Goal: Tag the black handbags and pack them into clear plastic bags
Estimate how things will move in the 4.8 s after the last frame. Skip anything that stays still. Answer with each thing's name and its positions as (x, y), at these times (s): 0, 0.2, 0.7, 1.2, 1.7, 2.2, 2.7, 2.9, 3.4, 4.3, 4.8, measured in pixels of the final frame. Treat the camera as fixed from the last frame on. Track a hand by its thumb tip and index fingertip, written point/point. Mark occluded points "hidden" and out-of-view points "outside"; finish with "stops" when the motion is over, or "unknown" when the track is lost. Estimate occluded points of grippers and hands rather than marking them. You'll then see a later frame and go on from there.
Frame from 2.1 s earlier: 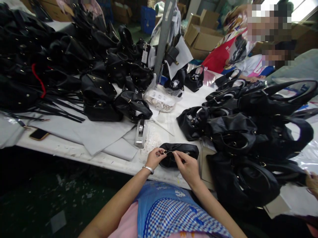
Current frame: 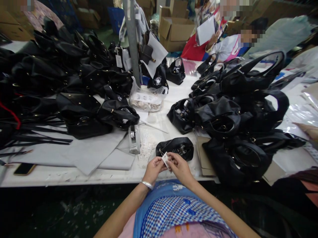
white hang tag with string: (166, 161) (166, 160) (166, 162) (167, 163) (164, 161) (164, 159) (164, 158) (164, 159) (164, 159) (176, 161) (178, 151)
left hand: (166, 160)/(166, 161) (167, 160)/(166, 161) (167, 164)/(168, 164) (168, 166)/(169, 166) (162, 160)/(164, 160) (166, 161)/(168, 162) (166, 161)/(168, 162) (166, 160)/(168, 162) (166, 162)/(166, 156) (173, 162)/(171, 158) (173, 152)/(170, 142)
right hand: (169, 161)/(167, 155) (168, 159)/(166, 157) (168, 161)/(165, 161) (168, 163)/(168, 164) (169, 161)/(169, 162) (170, 160)/(169, 159) (170, 159)/(169, 160) (169, 160)/(169, 160) (169, 159)/(169, 159) (181, 163)/(178, 165) (188, 152)/(185, 152)

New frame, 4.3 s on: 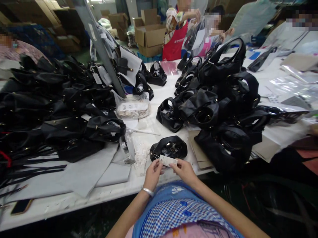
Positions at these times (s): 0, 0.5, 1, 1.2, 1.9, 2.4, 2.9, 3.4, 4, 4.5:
white hang tag with string: (168, 161) (170, 151) (168, 151) (166, 152) (170, 151) (173, 149) (169, 149) stops
left hand: (163, 163)/(162, 160) (163, 154)/(158, 144) (158, 151)/(156, 150) (156, 153)/(152, 149) (173, 166)/(173, 156) (168, 159)/(173, 154) (168, 158)/(170, 155) (164, 164)/(168, 155) (154, 143)/(155, 142) (169, 146)/(167, 139)
right hand: (171, 163)/(170, 165) (178, 150)/(175, 150) (176, 150)/(175, 151) (175, 152)/(173, 153) (182, 158)/(180, 157) (181, 161)/(176, 155) (180, 159)/(171, 153) (171, 157)/(165, 153) (178, 162)/(172, 154) (176, 158)/(173, 155)

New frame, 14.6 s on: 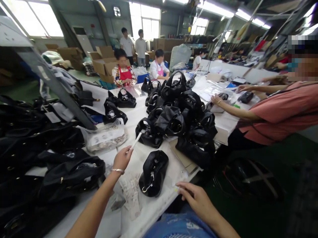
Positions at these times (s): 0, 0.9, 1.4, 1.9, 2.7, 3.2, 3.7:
long white wrapping strip: (135, 142) (152, 204) (147, 188) (157, 183) (155, 163) stops
left hand: (133, 150)/(133, 148) (148, 159)/(150, 151) (154, 157)/(152, 158) (153, 165)/(154, 165) (145, 164)/(148, 164) (146, 168)/(148, 162) (147, 169)/(148, 163)
right hand: (180, 188)/(176, 186) (158, 173)/(159, 180) (153, 157)/(155, 165) (156, 158)/(155, 163) (156, 168)/(155, 164) (154, 167)/(154, 163) (154, 169)/(153, 171)

